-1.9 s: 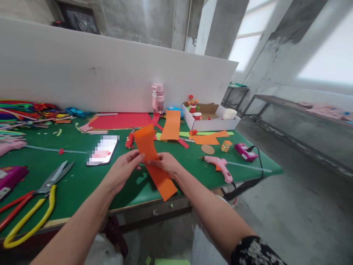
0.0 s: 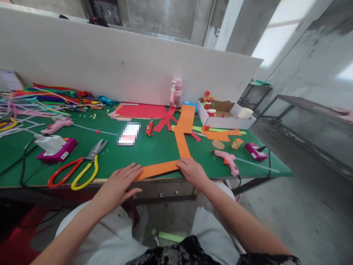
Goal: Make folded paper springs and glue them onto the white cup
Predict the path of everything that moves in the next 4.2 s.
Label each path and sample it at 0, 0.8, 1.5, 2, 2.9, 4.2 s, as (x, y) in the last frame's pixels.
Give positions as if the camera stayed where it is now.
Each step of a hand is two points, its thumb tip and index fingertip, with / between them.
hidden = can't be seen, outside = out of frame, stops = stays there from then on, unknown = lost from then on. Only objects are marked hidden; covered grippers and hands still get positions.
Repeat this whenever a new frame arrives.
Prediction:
left hand: (140, 185)/(144, 172) (115, 179)/(132, 173) (122, 176)/(126, 176) (124, 168)/(120, 175) (124, 167)/(123, 173) (125, 166)/(123, 172)
right hand: (178, 167)/(173, 165) (186, 168)/(187, 162) (164, 173)/(165, 169) (180, 161)/(183, 166) (181, 160)/(185, 163) (140, 193)/(139, 169)

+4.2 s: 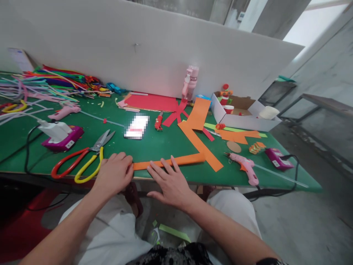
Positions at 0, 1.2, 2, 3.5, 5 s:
left hand: (131, 163)/(129, 168) (131, 160)/(127, 167) (131, 159)/(127, 166) (132, 165)/(126, 175) (131, 164)/(125, 172)
right hand: (146, 195)/(146, 167) (146, 194)/(150, 165) (146, 191)/(151, 162) (153, 167)/(157, 169) (153, 166)/(157, 168)

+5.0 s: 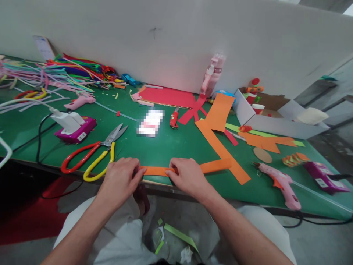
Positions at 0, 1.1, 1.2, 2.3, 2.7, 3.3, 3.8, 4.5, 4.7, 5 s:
left hand: (143, 166)/(136, 174) (162, 202)/(165, 175) (162, 202)/(166, 175) (165, 203)/(169, 175) (163, 201)/(167, 175) (164, 201)/(168, 174) (153, 196)/(162, 177) (161, 198)/(164, 176) (159, 197)/(164, 175) (159, 197)/(167, 175)
right hand: (167, 170)/(170, 173) (204, 176)/(207, 176) (210, 176)/(212, 176) (220, 177)/(223, 174) (220, 177)/(223, 175) (225, 177)/(223, 170) (144, 212)/(149, 179) (165, 214)/(180, 175) (175, 213)/(187, 175) (188, 211)/(197, 174)

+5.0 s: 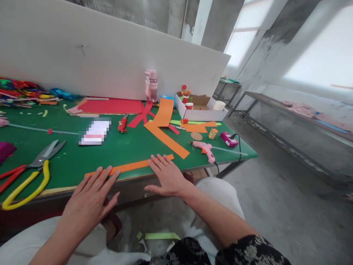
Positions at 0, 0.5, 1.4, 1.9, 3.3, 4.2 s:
orange paper strip: (132, 166) (130, 167) (132, 165) (136, 164) (161, 163) (161, 164)
red utility knife: (123, 124) (123, 124) (123, 124) (123, 124) (123, 124) (86, 157)
left hand: (114, 191)/(119, 170) (112, 186)/(113, 167) (106, 192)/(96, 171) (108, 190)/(102, 169) (109, 128)/(113, 130) (72, 161)/(85, 153)
right hand: (142, 191)/(148, 161) (153, 182)/(155, 160) (158, 179)/(154, 160) (138, 186)/(137, 160) (123, 185)/(121, 158) (138, 156)/(132, 149)

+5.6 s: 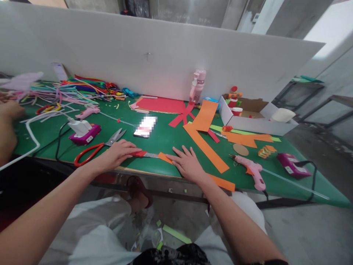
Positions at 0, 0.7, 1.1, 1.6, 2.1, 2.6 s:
orange paper strip: hidden (195, 172) (193, 174) (186, 172) (180, 166) (183, 174)
red utility knife: (141, 154) (138, 148) (159, 139) stops
left hand: (133, 152)/(143, 151) (131, 149)/(139, 145) (157, 140)/(158, 137) (166, 178)/(163, 158) (155, 171)/(154, 156) (173, 184)/(173, 162)

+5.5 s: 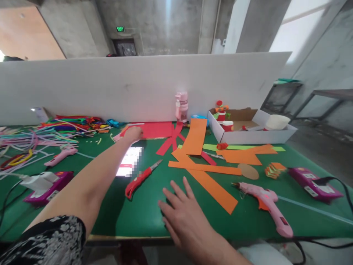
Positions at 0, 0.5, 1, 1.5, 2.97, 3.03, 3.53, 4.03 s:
right hand: (163, 216)/(159, 204) (155, 228)/(156, 217) (154, 232)/(156, 222) (154, 233)/(155, 224) stops

